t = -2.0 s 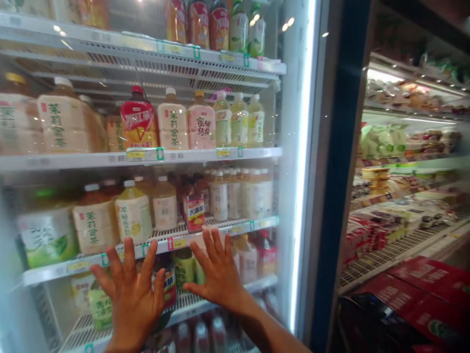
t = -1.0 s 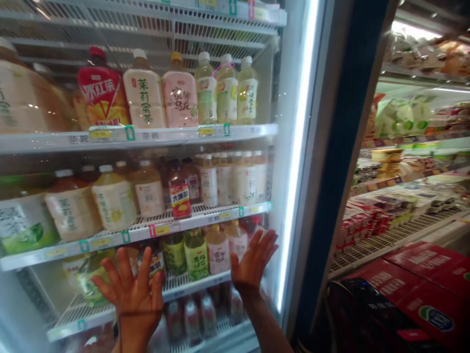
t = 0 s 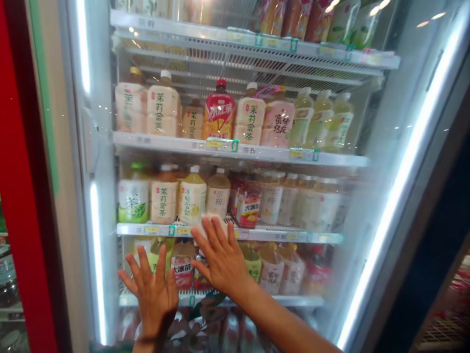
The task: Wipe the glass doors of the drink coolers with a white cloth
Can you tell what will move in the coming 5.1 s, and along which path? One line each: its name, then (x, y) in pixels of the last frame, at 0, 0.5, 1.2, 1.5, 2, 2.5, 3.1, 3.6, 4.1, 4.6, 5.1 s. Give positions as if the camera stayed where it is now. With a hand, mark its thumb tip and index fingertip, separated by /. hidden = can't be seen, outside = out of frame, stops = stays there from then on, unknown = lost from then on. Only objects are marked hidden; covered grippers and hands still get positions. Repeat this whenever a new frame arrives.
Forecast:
white cloth: (210, 227) (178, 187) (210, 104) (207, 128) (259, 162) (290, 149) (279, 191) (266, 159) (265, 188) (253, 199) (230, 242)
left hand: (169, 269)/(163, 249) (143, 248)/(133, 226) (167, 204)/(164, 175) (220, 157)/(203, 115) (278, 177)/(309, 141) (287, 177)/(324, 152) (285, 221)/(312, 184) (284, 201)/(302, 160) (282, 228)/(298, 186) (275, 237)/(288, 195) (240, 255)/(250, 214)
right hand: (189, 269)/(192, 234) (168, 235)/(158, 194) (182, 170)/(180, 115) (221, 159)/(224, 105) (320, 170)/(356, 129) (313, 194)/(341, 153) unknown

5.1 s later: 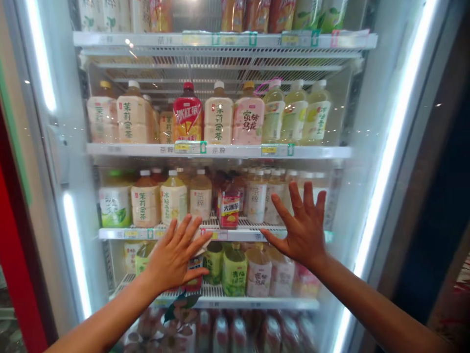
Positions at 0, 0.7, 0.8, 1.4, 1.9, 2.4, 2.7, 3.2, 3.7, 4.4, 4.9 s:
white cloth: (192, 245) (130, 183) (133, 215) (185, 229) (223, 187) (206, 187) (181, 197) (122, 192) (97, 191) (204, 240) (266, 237)
left hand: (208, 258)/(210, 217) (157, 210)/(138, 175) (163, 237)/(148, 202) (210, 253)/(212, 214) (250, 233)/(252, 188) (234, 228)/(233, 184) (207, 231)/(206, 191) (154, 217)/(136, 181) (131, 215)/(105, 182) (223, 267)/(231, 223) (286, 271)/(299, 230)

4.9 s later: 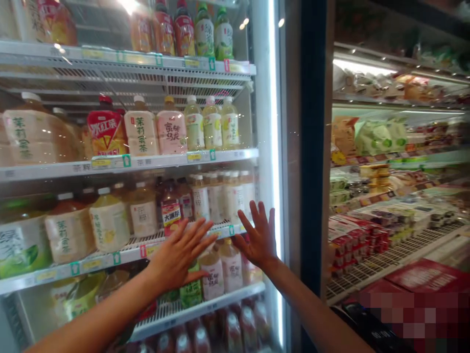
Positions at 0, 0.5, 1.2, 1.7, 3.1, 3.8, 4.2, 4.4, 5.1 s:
white cloth: (194, 241) (196, 238) (200, 234) (184, 261) (50, 307) (21, 259) (86, 231) (144, 286) (139, 226)
left hand: (213, 269)/(219, 229) (224, 262)/(232, 223) (216, 268)/(224, 226) (199, 287)/(207, 244) (89, 296)/(51, 269) (81, 267)/(30, 242) (133, 257)/(100, 222) (171, 296)/(158, 255) (172, 257)/(154, 218)

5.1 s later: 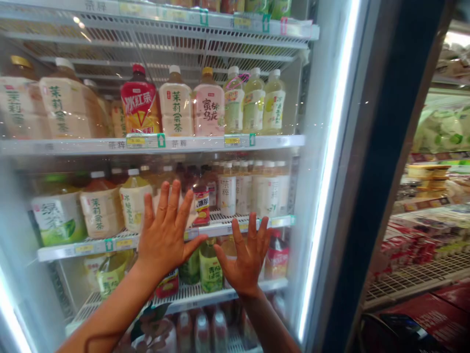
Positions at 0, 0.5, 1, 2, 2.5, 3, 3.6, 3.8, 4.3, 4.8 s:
white cloth: (176, 211) (173, 241) (157, 253) (189, 109) (185, 148) (124, 206) (20, 167) (107, 217) (184, 196) (249, 156)
left hand: (209, 246)/(194, 204) (196, 272)/(190, 228) (172, 264)/(165, 219) (225, 172)/(216, 119) (215, 190)/(203, 134) (153, 218)/(129, 163) (98, 205)/(42, 154) (138, 243)/(118, 187) (209, 224)/(205, 168) (268, 191)/(244, 127)
right hand: (217, 241)/(235, 221) (217, 242)/(234, 221) (219, 240)/(233, 222) (243, 177)/(255, 146) (245, 177)/(256, 147) (246, 178)/(253, 150) (245, 179)/(250, 153) (245, 178)/(251, 152) (246, 178)/(256, 149) (254, 181)/(281, 145)

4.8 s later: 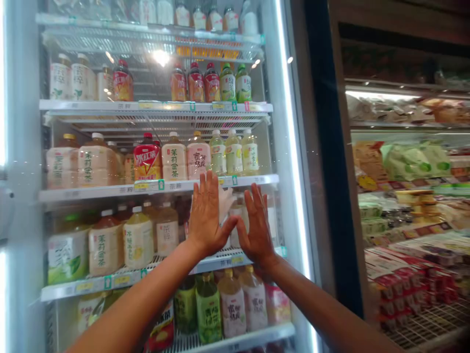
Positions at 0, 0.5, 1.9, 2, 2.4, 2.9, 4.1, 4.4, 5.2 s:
white cloth: (222, 202) (221, 181) (156, 132) (146, 168) (177, 203) (269, 173) (160, 215) (135, 192) (145, 242)
left hand: (238, 228)/(217, 183) (175, 208)/(174, 172) (120, 205)/(104, 176) (120, 207)/(104, 178) (137, 215)/(129, 185) (205, 213)/(207, 184) (131, 242)/(122, 213) (100, 257)/(87, 227) (110, 261)/(98, 230)
right hand: (233, 218)/(243, 194) (191, 204)/(202, 170) (135, 187)/(137, 143) (140, 208)/(134, 164) (173, 228)/(158, 186) (240, 206)/(248, 169) (159, 256)/(144, 210) (121, 255)/(111, 204) (142, 286)/(127, 238)

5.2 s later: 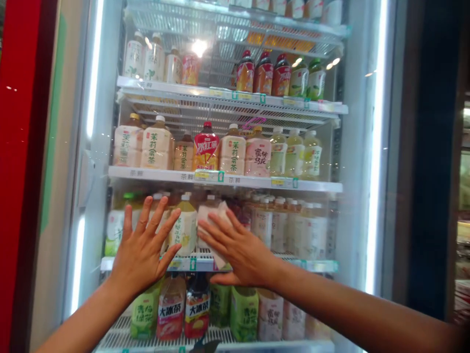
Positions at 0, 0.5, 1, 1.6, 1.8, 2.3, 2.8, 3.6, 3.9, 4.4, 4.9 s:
white cloth: (215, 230) (291, 227) (360, 280) (293, 320) (282, 325) (274, 325) (282, 304) (281, 284) (274, 314) (274, 255) (270, 225)
left hand: (185, 245)/(183, 211) (250, 255)/(255, 221) (262, 295)/(262, 261) (232, 323)/(238, 297) (230, 321)/(236, 298) (227, 320)/(234, 300) (224, 319)/(233, 300) (225, 321)/(232, 300) (224, 321)/(233, 300) (222, 306)/(228, 280) (222, 263)/(227, 236)
right hand: (212, 276)/(201, 224) (274, 263)/(287, 220) (301, 294)/(335, 269) (263, 343)/(282, 307) (253, 340)/(274, 304) (241, 340)/(259, 298) (248, 337)/(273, 300) (243, 315)/(272, 285) (237, 329)/(262, 293) (237, 285)/(263, 249) (230, 259)/(251, 223)

